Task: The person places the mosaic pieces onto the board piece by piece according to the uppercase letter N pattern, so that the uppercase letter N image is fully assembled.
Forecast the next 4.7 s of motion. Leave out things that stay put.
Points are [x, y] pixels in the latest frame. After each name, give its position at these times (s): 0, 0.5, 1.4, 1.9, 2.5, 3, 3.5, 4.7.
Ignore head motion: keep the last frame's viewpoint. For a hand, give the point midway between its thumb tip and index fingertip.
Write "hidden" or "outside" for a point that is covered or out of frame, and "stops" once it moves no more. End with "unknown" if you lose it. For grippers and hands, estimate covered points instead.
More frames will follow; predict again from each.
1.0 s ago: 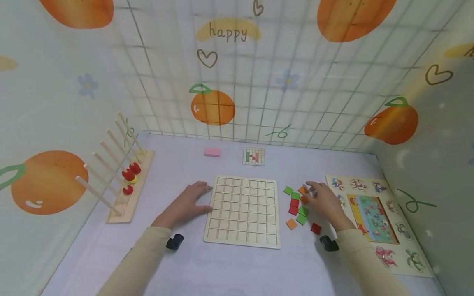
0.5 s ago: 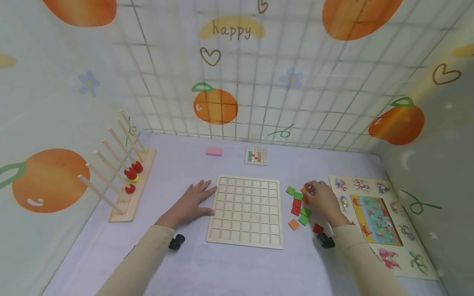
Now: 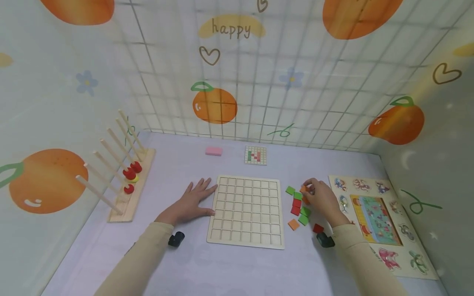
orange square tile: [304, 189] [305, 190] [297, 188] [289, 190] [275, 191] [263, 196] [259, 197] [256, 198]
right hand: [302, 189] [304, 187] [295, 186] [287, 189] [275, 190] [263, 194] [257, 196] [253, 199]

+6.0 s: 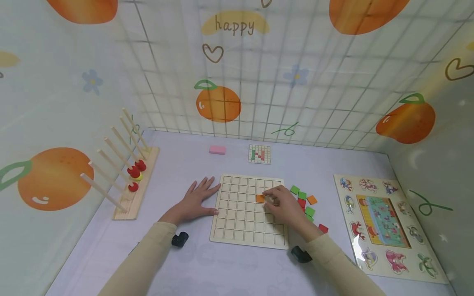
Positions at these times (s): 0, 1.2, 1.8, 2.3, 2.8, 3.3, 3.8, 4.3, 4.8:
orange square tile: [312, 200] [312, 199] [312, 199] [312, 199] [310, 198] [306, 197] [297, 198] [284, 202] [272, 206]
right hand: [262, 199] [308, 197] [309, 198] [309, 199] [308, 196] [305, 195] [297, 197] [284, 201] [271, 204]

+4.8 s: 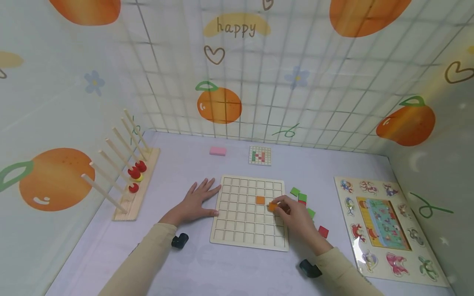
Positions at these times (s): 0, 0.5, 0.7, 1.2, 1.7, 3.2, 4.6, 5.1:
orange square tile: [273, 207] [263, 208] stops
right hand: [271, 206] [262, 207] [260, 208] [258, 210] [258, 211] [279, 214] [291, 216] [291, 218]

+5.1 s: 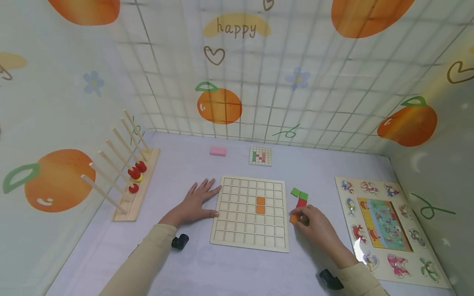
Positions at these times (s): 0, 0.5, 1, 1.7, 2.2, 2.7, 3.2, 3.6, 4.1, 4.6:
orange square tile: [294, 219] [294, 219] [291, 216] [277, 215] [266, 217] [261, 219] stops
right hand: [291, 219] [291, 219] [289, 215] [275, 215] [265, 217] [259, 220] stops

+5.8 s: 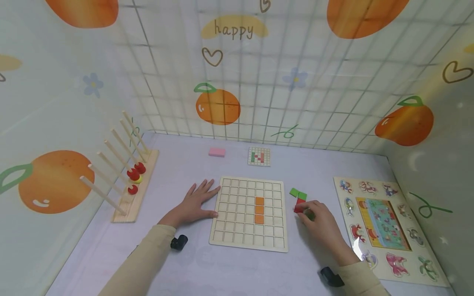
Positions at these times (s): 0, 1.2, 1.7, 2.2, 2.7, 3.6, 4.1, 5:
red square tile: [298, 209] [294, 214] [293, 214] [290, 213] [282, 215] [264, 226] [259, 229] [258, 229]
right hand: [295, 212] [291, 214] [290, 214] [288, 211] [281, 214] [263, 226] [259, 229] [257, 231]

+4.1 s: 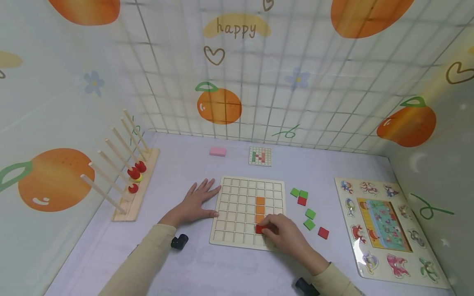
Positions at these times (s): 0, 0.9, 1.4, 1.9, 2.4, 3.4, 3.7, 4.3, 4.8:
red square tile: [324, 233] [324, 233] [324, 233] [324, 233] [324, 233] [323, 233] [323, 233] [320, 221] [317, 211]
right hand: [259, 229] [257, 231] [258, 231] [258, 230] [270, 228] [314, 226] [319, 231] [317, 222] [315, 212]

